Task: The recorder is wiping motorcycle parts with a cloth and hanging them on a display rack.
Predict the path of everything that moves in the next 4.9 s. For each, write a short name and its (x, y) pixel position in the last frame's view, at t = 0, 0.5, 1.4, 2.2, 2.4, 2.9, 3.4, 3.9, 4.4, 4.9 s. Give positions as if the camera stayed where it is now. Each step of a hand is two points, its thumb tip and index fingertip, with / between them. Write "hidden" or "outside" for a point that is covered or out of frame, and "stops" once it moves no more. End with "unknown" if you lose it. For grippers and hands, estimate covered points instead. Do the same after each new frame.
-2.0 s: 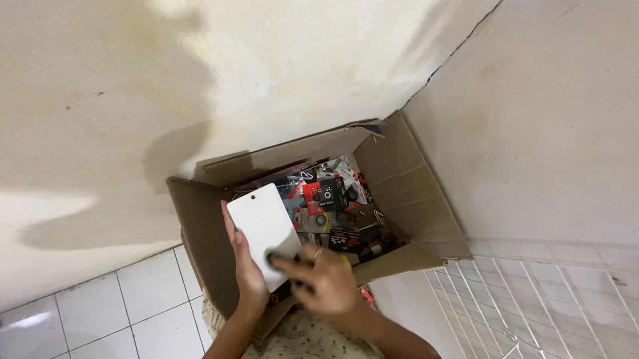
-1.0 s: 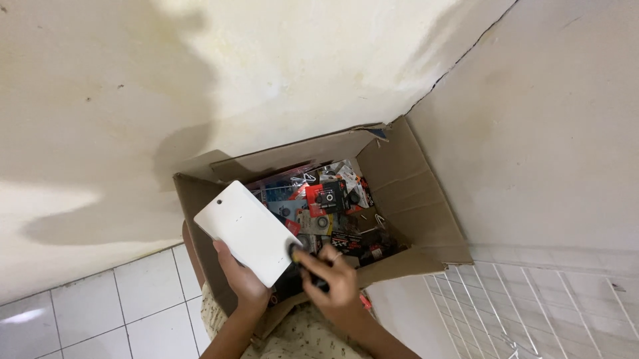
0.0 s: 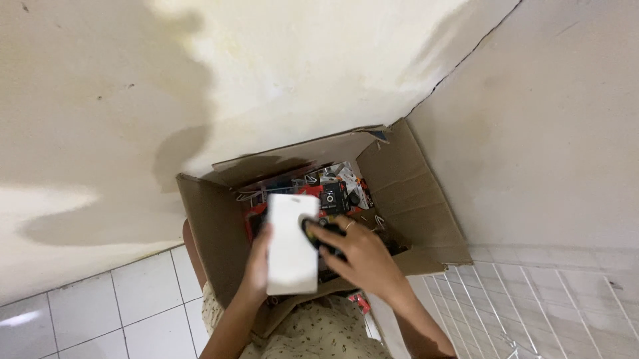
carded motorcycle part pack with white back: (293, 244) (298, 257) (298, 229) (299, 255) (307, 270) (297, 246) (293, 246) (288, 264) (286, 256) (272, 246)
yellow and black cloth: (321, 237) (334, 236) (282, 250) (345, 215) (321, 219) (337, 214) (327, 224) (311, 232) (317, 224) (331, 227)
left hand: (267, 229)/(291, 228) (281, 232)/(302, 234) (262, 233)/(291, 241) (280, 232)/(302, 231) (295, 237)/(309, 237) (272, 235)/(290, 225) (286, 240)/(279, 220) (287, 247)/(289, 230) (295, 247)/(293, 229) (286, 241)/(284, 233)
right hand: (324, 252)/(311, 228) (335, 242)/(316, 214) (273, 279)/(275, 251) (333, 213)/(334, 194) (309, 225)/(309, 204) (329, 206)/(334, 184) (332, 232)/(357, 187) (330, 237)/(343, 214) (360, 221)/(363, 217) (400, 217)/(408, 201)

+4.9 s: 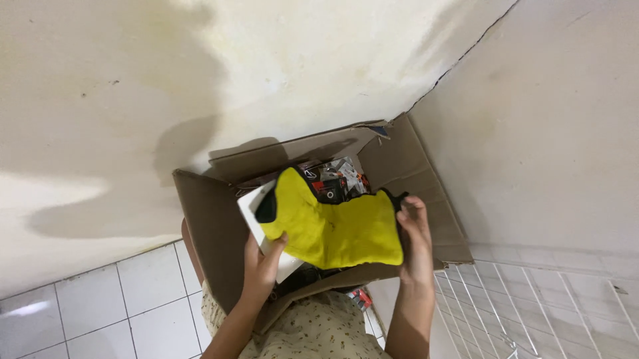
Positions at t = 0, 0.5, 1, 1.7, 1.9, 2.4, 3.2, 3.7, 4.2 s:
carded motorcycle part pack with white back: (270, 242) (276, 251) (252, 223) (270, 200) (266, 197) (278, 203) (295, 247) (297, 253) (299, 264)
yellow and black cloth: (329, 224) (292, 221) (298, 219) (297, 244) (287, 245) (284, 238) (341, 213) (332, 218) (324, 232)
left hand: (284, 237)/(282, 229) (287, 236)/(283, 221) (288, 240)/(283, 226) (272, 232)/(288, 219) (270, 234)/(285, 226) (255, 231)/(283, 221) (270, 233)/(296, 228) (277, 232)/(292, 206) (287, 239)/(299, 217)
right hand: (400, 215)/(409, 198) (335, 229)/(312, 203) (322, 237)/(321, 217) (326, 235)/(336, 207) (309, 248)/(306, 237) (274, 263)/(294, 218) (338, 226)/(342, 194) (331, 226)/(336, 197) (323, 236)/(317, 222)

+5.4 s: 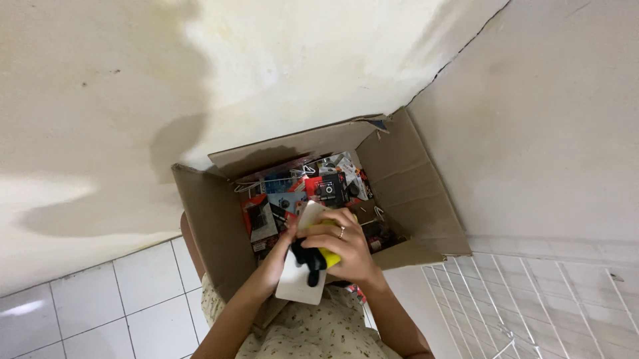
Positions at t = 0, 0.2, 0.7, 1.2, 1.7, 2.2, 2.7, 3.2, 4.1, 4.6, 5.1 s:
carded motorcycle part pack with white back: (299, 271) (292, 238) (288, 230) (276, 222) (275, 225) (278, 230) (282, 218) (285, 226) (285, 225) (260, 226) (269, 227)
yellow and black cloth: (316, 256) (324, 251) (311, 266) (298, 290) (336, 268) (305, 254) (294, 251) (293, 280) (310, 248) (310, 251) (286, 283)
left hand: (289, 226)/(312, 223) (269, 218)/(299, 211) (265, 222)/(293, 208) (246, 222)/(255, 200) (249, 225)/(244, 201) (250, 230)/(288, 210) (264, 222)/(295, 213) (263, 221)/(304, 213) (259, 216)/(290, 213) (216, 220)/(267, 190) (237, 222)/(277, 189)
right hand: (306, 257)/(307, 244) (318, 250)/(314, 238) (296, 268)/(295, 253) (288, 285)/(284, 273) (329, 262)/(330, 236) (290, 249)/(295, 232) (292, 255)/(284, 232) (278, 267)/(279, 251) (303, 247)/(297, 228) (303, 251)/(299, 235) (278, 277)/(277, 261)

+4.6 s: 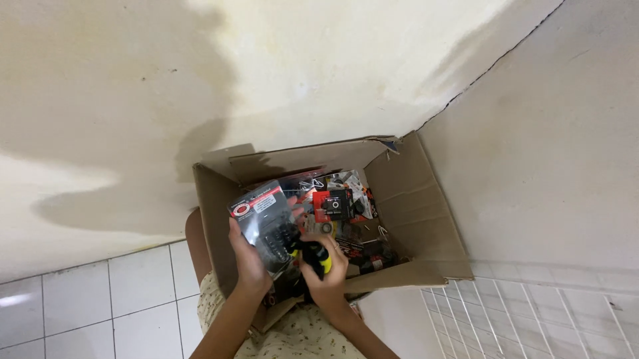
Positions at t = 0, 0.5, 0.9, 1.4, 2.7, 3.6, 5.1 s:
carded motorcycle part pack with white back: (268, 227) (277, 229) (289, 246) (288, 258) (279, 239) (291, 237) (303, 261)
yellow and black cloth: (313, 257) (288, 286) (314, 237) (304, 243) (310, 235) (304, 256) (330, 235)
left hand: (227, 217)/(278, 194) (248, 220)/(287, 194) (267, 227)/(295, 218) (281, 237)/(298, 227) (249, 226)/(277, 204) (274, 234)/(296, 225) (287, 235)/(302, 222)
right hand: (306, 257)/(304, 240) (280, 279)/(281, 263) (303, 234)/(307, 216) (290, 234)/(291, 220) (301, 236)/(301, 212) (302, 256)/(296, 240) (318, 241)/(326, 220)

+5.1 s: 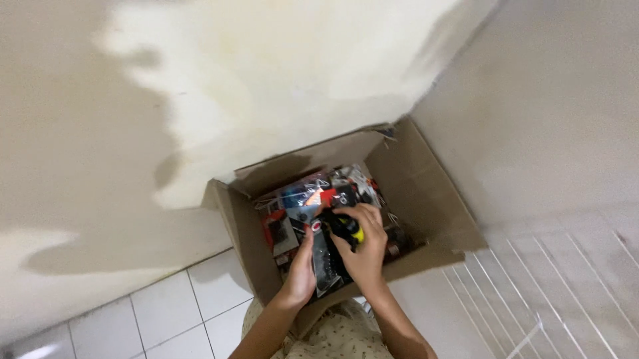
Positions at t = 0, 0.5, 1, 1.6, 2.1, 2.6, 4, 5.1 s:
carded motorcycle part pack with white back: (324, 257) (303, 244) (307, 285) outside outside outside outside outside
yellow and black cloth: (345, 228) (328, 251) (354, 255) (354, 255) hidden hidden hidden hidden
left hand: (305, 235)/(317, 221) (281, 229)/(305, 199) (291, 246)/(312, 244) outside outside outside outside outside
right hand: (336, 234)/(341, 213) (326, 263)/(337, 247) (338, 311)/(329, 297) outside outside outside outside outside

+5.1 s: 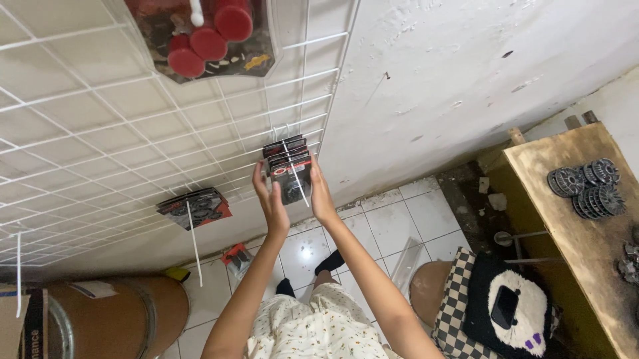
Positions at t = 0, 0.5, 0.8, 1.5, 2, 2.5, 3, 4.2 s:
carded motorcycle part pack with white back: (294, 182) (294, 181) (293, 182) (297, 179) (298, 180) (296, 179) (299, 181) (254, 210)
left hand: (278, 182)/(261, 162) (269, 181)/(263, 157) (270, 181)/(264, 158) (273, 180)/(262, 157) (280, 177)/(265, 152) (281, 176)/(268, 155) (283, 178)/(269, 158) outside
right hand: (313, 167)/(309, 149) (320, 162)/(312, 139) (317, 162)/(312, 137) (329, 165)/(323, 143) (322, 160)/(314, 137) (319, 163)/(315, 138) (317, 161)/(313, 135) (158, 342)/(162, 347)

